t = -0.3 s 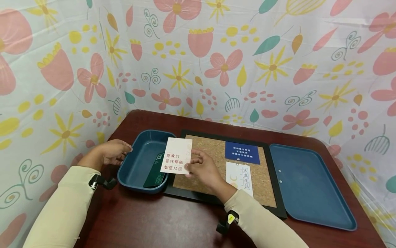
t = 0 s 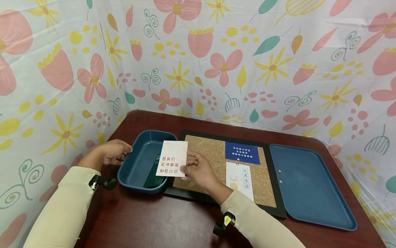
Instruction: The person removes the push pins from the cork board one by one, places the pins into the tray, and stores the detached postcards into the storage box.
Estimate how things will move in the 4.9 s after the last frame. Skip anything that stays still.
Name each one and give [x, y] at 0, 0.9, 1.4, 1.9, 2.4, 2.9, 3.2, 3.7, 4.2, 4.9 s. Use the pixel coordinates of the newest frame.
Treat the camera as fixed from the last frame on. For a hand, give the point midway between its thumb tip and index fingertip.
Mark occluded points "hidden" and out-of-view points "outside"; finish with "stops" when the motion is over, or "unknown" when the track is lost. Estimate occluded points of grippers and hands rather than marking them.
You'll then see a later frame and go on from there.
pale pink postcard with red characters: [172, 158] [151, 168] stops
left hand: [140, 150] [140, 151] [140, 151] [140, 151] [139, 150] [138, 141] [144, 135] [165, 140] [185, 153] [198, 165]
right hand: [190, 160] [186, 162] [188, 162] [191, 163] [197, 164] [205, 163] [208, 163] [216, 164] [221, 165] [227, 165]

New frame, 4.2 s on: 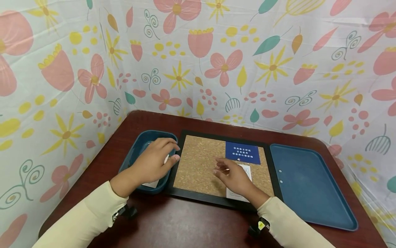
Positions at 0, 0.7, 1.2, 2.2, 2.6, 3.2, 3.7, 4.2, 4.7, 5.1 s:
left hand: [185, 154] [198, 166] [207, 175] [217, 190] [222, 194] [230, 199] [236, 202] stops
right hand: [221, 165] [227, 165] [230, 165] [238, 165] [240, 164] stops

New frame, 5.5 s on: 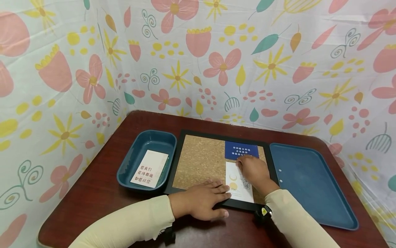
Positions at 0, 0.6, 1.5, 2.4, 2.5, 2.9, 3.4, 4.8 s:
small metal push pin: [237, 163] [238, 162] [242, 163] [252, 163] [253, 163] [258, 163] [262, 164] [274, 168]
right hand: [243, 163] [245, 162] [249, 163] [259, 164] [260, 164] [265, 164] [269, 165] [280, 168]

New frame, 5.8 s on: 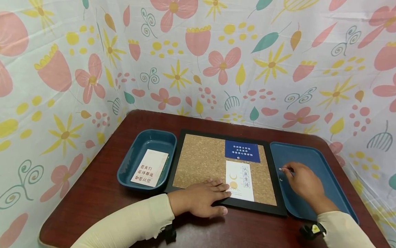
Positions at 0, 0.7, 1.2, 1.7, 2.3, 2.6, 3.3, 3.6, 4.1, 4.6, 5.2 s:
right hand: [287, 170] [287, 171] [284, 172] [276, 175] [266, 181] [261, 184] [256, 181] [256, 178] stops

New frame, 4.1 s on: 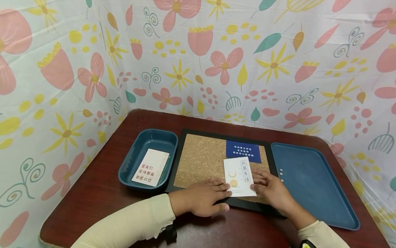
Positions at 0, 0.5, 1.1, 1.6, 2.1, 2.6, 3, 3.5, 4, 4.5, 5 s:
white postcard with yellow moon design: [239, 177] [238, 175] [238, 174] [234, 173] [230, 172] [224, 170] [221, 171] [217, 168] [214, 169] [211, 169] [208, 169]
left hand: [237, 199] [235, 190] [221, 172] [216, 170] [211, 167] [207, 166] [204, 164] [199, 161] [195, 159] [191, 158] [188, 157]
right hand: [257, 177] [256, 178] [256, 177] [252, 176] [248, 175] [242, 174] [239, 173] [235, 172] [232, 173] [229, 173] [226, 173]

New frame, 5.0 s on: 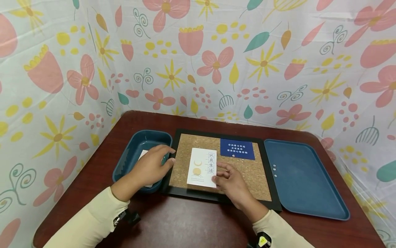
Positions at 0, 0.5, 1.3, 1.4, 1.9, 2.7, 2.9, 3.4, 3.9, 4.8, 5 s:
white postcard with yellow moon design: [202, 167] [198, 166] [193, 166] [192, 165] [189, 165] [185, 166] [183, 166] [180, 166] [177, 167] [173, 167] [172, 167]
left hand: [182, 156] [176, 155] [168, 153] [167, 153] [164, 152] [157, 151] [155, 150] [150, 149] [146, 148] [138, 146] [136, 145]
right hand: [220, 170] [215, 169] [211, 169] [210, 169] [207, 169] [202, 169] [201, 169] [198, 170] [195, 170] [191, 169] [190, 169]

